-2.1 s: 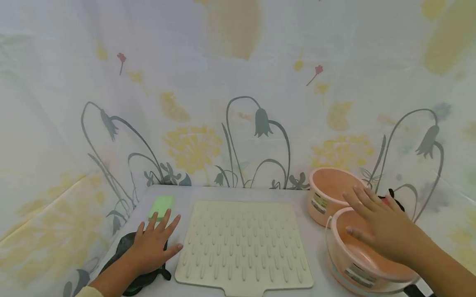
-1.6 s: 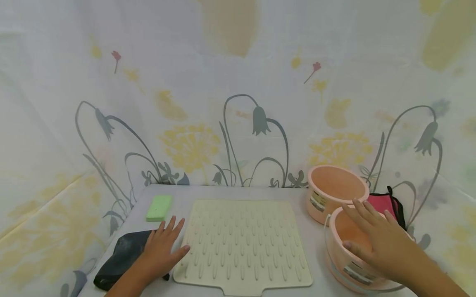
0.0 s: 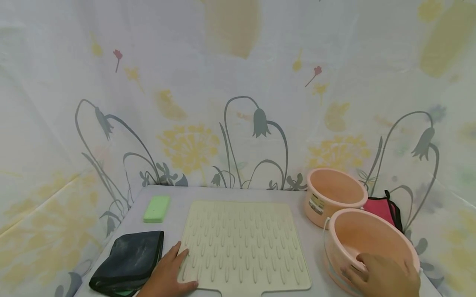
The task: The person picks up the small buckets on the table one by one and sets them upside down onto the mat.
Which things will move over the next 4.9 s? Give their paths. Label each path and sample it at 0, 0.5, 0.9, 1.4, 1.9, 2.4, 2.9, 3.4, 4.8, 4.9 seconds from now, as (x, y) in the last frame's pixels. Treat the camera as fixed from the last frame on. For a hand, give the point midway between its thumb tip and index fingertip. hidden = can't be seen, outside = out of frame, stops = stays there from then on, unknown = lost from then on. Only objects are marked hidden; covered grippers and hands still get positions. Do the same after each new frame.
small pink bucket with gray handle: (369, 252) (369, 252) (369, 252) (368, 251) (363, 251) (354, 247) (340, 243) (325, 240) (288, 234) (286, 234)
right hand: (348, 267) (354, 273) (355, 273) (356, 272) (355, 272) (351, 266) (348, 267) (337, 264) (310, 256) (308, 256)

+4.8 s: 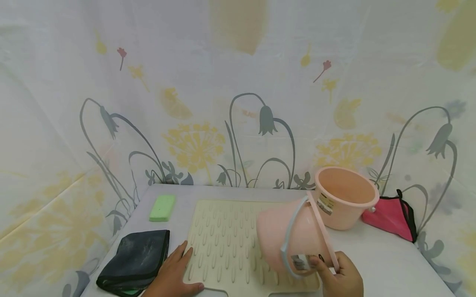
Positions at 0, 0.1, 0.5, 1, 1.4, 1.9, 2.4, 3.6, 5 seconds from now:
small pink bucket with gray handle: (296, 236) (294, 235) (289, 234) (282, 232) (272, 234) (263, 237) (260, 240) (252, 243) (220, 232)
left hand: (201, 264) (201, 264) (201, 264) (200, 263) (201, 256) (219, 231) (228, 226) (225, 230) (195, 225)
right hand: (319, 257) (317, 257) (312, 256) (303, 247) (291, 248) (280, 254) (279, 254) (272, 259) (307, 268)

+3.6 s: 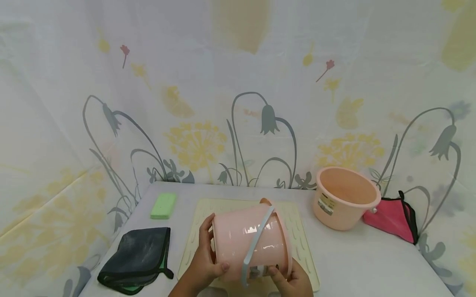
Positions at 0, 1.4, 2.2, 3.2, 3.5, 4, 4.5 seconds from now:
small pink bucket with gray handle: (252, 242) (220, 231) (196, 223) (181, 217) (186, 217) (198, 217) (208, 220)
left hand: (226, 229) (196, 223) (173, 215) (161, 205) (172, 202) (189, 199) (207, 198)
right hand: (272, 258) (307, 268) (306, 274) stops

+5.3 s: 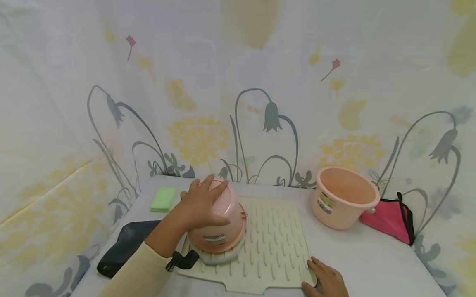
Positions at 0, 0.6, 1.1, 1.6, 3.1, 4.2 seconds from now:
left hand: (231, 199) (237, 197) (239, 199) (239, 199) (210, 206) (197, 247)

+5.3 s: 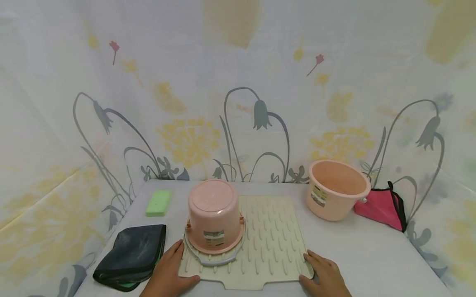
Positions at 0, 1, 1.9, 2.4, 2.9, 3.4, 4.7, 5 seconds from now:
right hand: (301, 265) (304, 259) (335, 216) (340, 200) (336, 195) (337, 200) (342, 208) (340, 209)

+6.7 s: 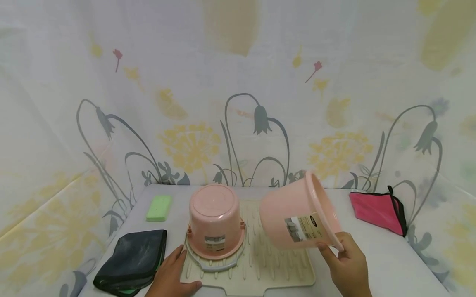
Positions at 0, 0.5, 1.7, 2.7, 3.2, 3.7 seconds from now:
small peach-pink bucket with label: (300, 212) (290, 222) (280, 223) (276, 229) (276, 230) (274, 226)
left hand: (198, 261) (198, 260) (228, 230) (241, 223) (244, 225) (244, 228)
right hand: (322, 241) (313, 247) (306, 241) (305, 242) (305, 241) (311, 237)

